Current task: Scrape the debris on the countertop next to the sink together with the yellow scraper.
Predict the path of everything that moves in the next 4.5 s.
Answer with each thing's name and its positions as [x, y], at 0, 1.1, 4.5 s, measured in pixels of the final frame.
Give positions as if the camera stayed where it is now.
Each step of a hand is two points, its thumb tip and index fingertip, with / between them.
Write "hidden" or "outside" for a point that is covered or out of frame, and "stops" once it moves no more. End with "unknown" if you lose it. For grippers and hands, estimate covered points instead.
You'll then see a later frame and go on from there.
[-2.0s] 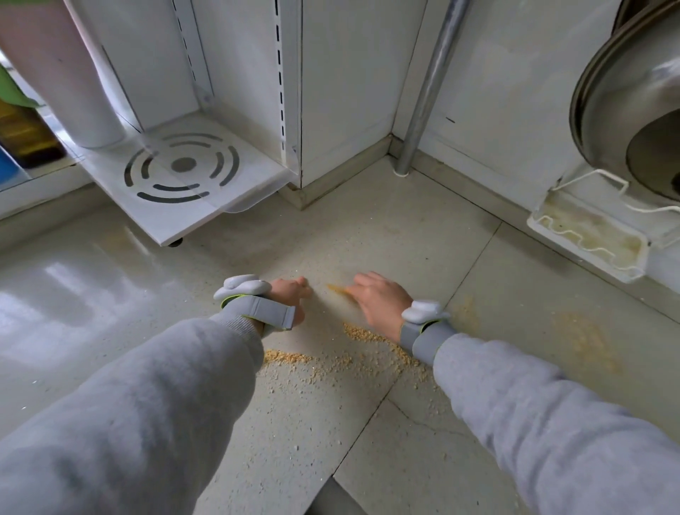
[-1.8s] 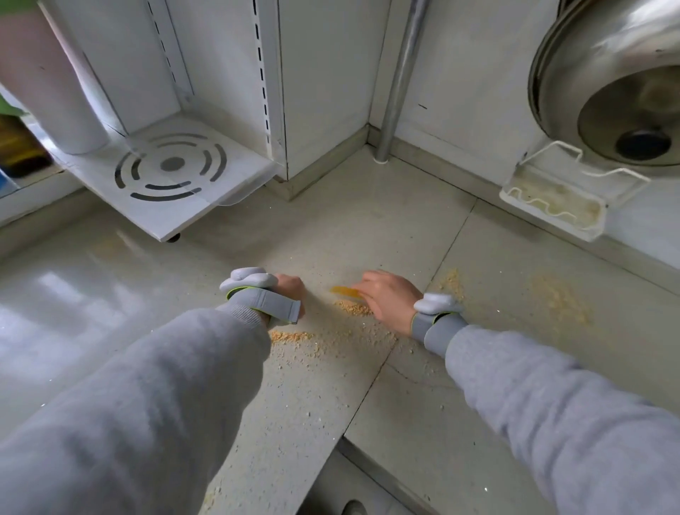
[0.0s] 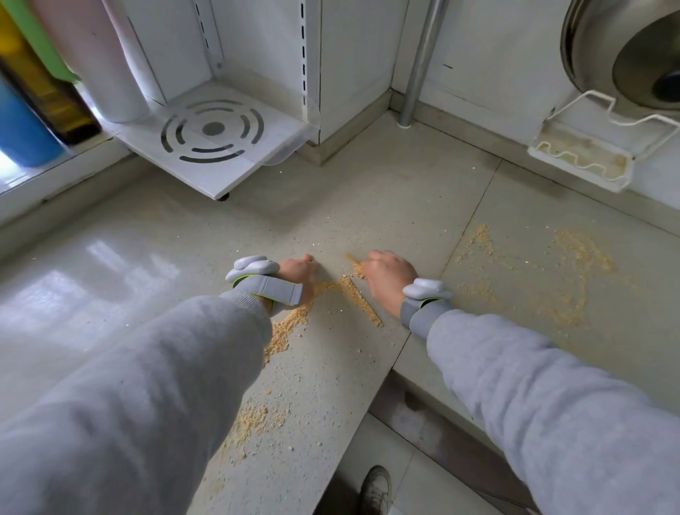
yellow plastic scraper: [357, 267] [276, 284] [269, 382]
pile of yellow crumbs: [308, 313] [230, 389] [225, 408]
left hand: [302, 279]/[312, 259] [202, 335]/[202, 318] [242, 345]/[256, 320]
right hand: [377, 270]/[369, 273] [286, 281]/[294, 285] [286, 386]/[289, 384]

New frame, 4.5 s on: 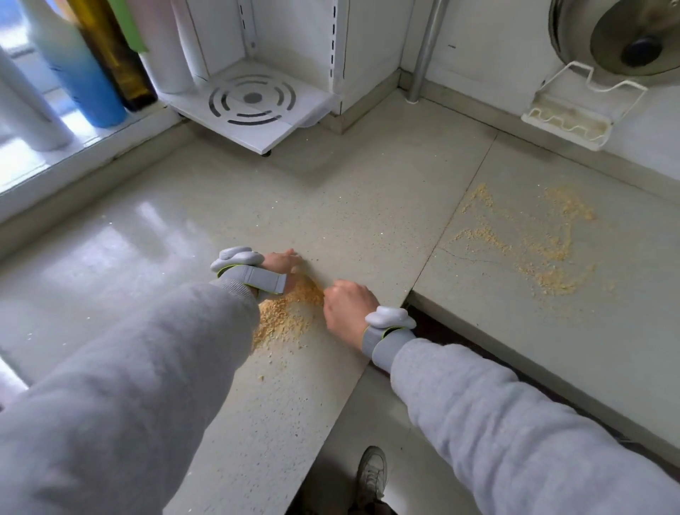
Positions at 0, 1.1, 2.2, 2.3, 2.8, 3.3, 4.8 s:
yellow plastic scraper: [318, 293] [278, 275] [309, 428] [316, 430] [247, 341] [358, 347] [286, 283]
pile of yellow crumbs: [285, 311] [285, 312] [282, 321] [282, 321] [296, 328] [292, 313] [273, 310]
left hand: [292, 270]/[299, 254] [243, 294]/[249, 279] [216, 418]/[199, 393] [220, 423]/[196, 389] [217, 418]/[193, 383] [258, 385]/[230, 371] [265, 382]/[256, 394]
right hand: [333, 294]/[333, 296] [287, 251]/[276, 255] [300, 410]/[297, 412] [300, 416]/[298, 414] [247, 327]/[245, 327] [355, 334]/[352, 334] [286, 267]/[282, 268]

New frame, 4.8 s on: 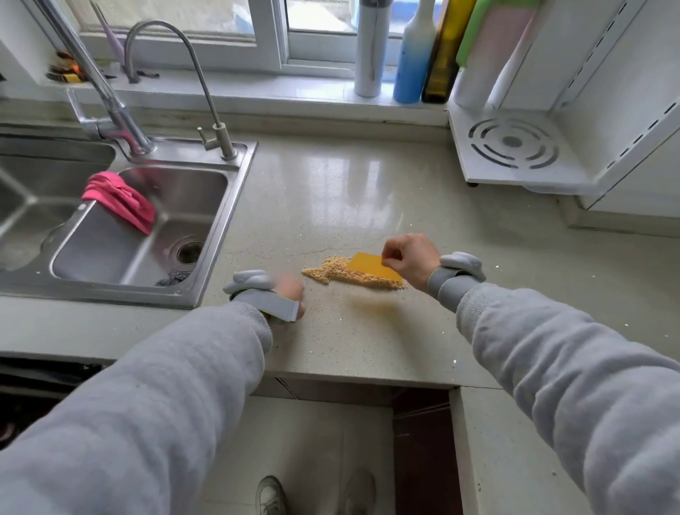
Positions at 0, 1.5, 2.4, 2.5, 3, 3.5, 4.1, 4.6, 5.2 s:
yellow plastic scraper: [374, 267] [539, 428] [610, 418] [624, 421] [619, 430] [676, 437] outside [655, 413] [654, 414]
pile of yellow crumbs: [351, 274] [388, 265] stops
left hand: [300, 303]/[291, 305] [522, 365]/[539, 348] [563, 375]/[580, 357] [569, 377]/[584, 362] [588, 369]/[601, 359] [585, 376]/[620, 370] [601, 371]/[621, 364] [615, 369]/[644, 364] [610, 371]/[648, 367]
right hand: [385, 257]/[384, 256] [550, 431]/[556, 442] [632, 433]/[632, 440] [647, 433]/[648, 442] [645, 448]/[637, 449] outside [679, 438]/[673, 440] [651, 416]/[654, 423] [651, 426]/[665, 427]

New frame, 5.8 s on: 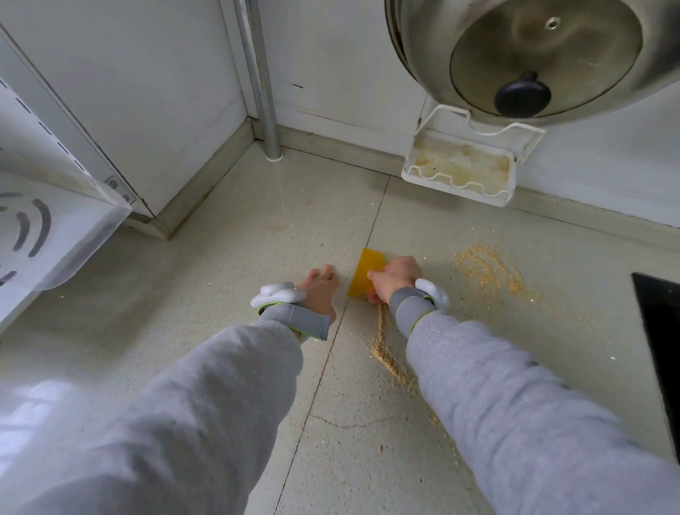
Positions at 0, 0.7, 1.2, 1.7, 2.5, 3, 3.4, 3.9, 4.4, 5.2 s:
yellow plastic scraper: [367, 273] [407, 305] [355, 331] [348, 340] [377, 350] [408, 364] [416, 389] [328, 458] [445, 435] [499, 437]
scattered yellow crumbs: [473, 297] [475, 320] [482, 326] [481, 330] [490, 325] [517, 342] [509, 352] [502, 381] [476, 340] [451, 323]
left hand: [324, 301]/[332, 269] [338, 311]/[340, 282] unknown
right hand: [371, 274]/[377, 282] [411, 302]/[412, 313] [357, 329]/[366, 340] [358, 339]/[362, 353] [380, 347]/[385, 358] [411, 358]/[427, 376] [419, 388]/[434, 406] [332, 449]/[348, 470] [453, 419]/[469, 447] [506, 427]/[515, 440]

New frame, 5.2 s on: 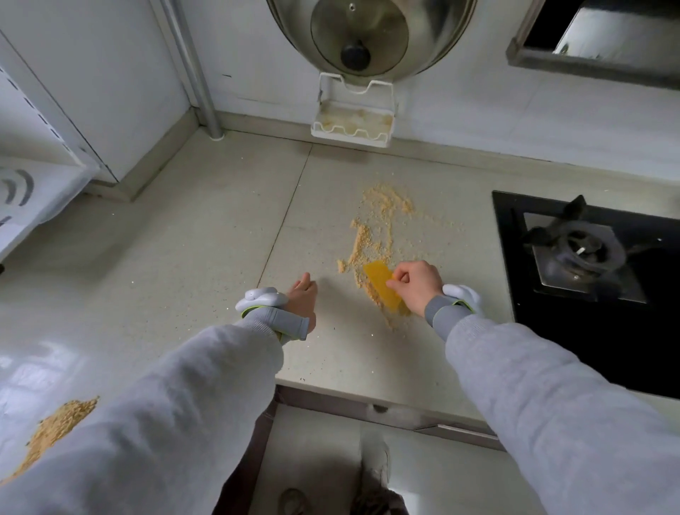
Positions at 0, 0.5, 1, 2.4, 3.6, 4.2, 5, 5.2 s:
yellow plastic scraper: [385, 286] [402, 201] [414, 156] [381, 173] [315, 156] [310, 193] [308, 208] [300, 214]
scattered yellow crumbs: [375, 250] [367, 286] [367, 286] [374, 296] [383, 288] stops
left hand: [309, 302]/[315, 276] [336, 228]/[336, 212] [359, 195]/[355, 178] [337, 209]/[330, 191] [287, 202]/[286, 184] [283, 205]/[288, 187] [274, 221]/[274, 200] [270, 231]/[268, 206]
right hand: [390, 280]/[393, 284] [422, 204]/[416, 209] [428, 162]/[426, 162] [400, 177]/[394, 184] [328, 165]/[325, 162] [330, 182]/[327, 185] [329, 193]/[323, 197] [317, 193]/[313, 198]

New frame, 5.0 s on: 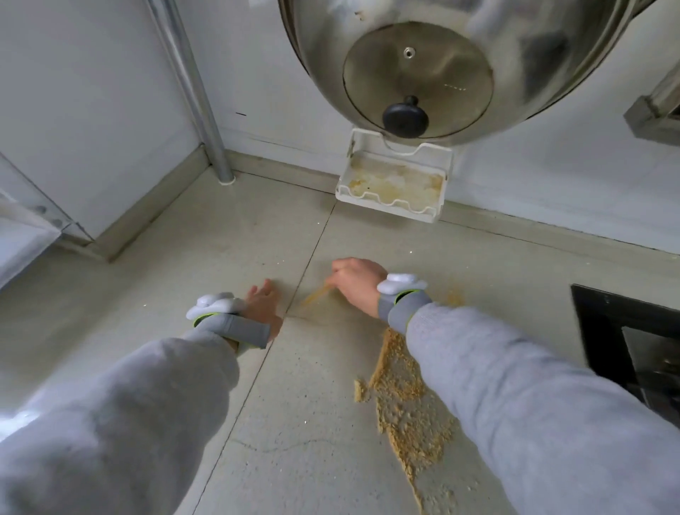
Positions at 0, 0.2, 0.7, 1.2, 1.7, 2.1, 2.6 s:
yellow plastic scraper: [317, 295] [306, 300] [413, 339] [454, 257] [453, 264] [439, 335] [456, 332]
left hand: [271, 311]/[275, 278] [264, 324]/[267, 286] [350, 312]/[356, 280] [408, 307]/[401, 287] [406, 295]/[402, 274] [397, 311]/[397, 293] [426, 313]/[417, 298]
right hand: [346, 279]/[337, 280] [329, 276]/[325, 279] [428, 314]/[423, 315] [484, 264]/[473, 264] [481, 267]/[467, 262] [472, 353]/[462, 346] [488, 339]/[479, 341]

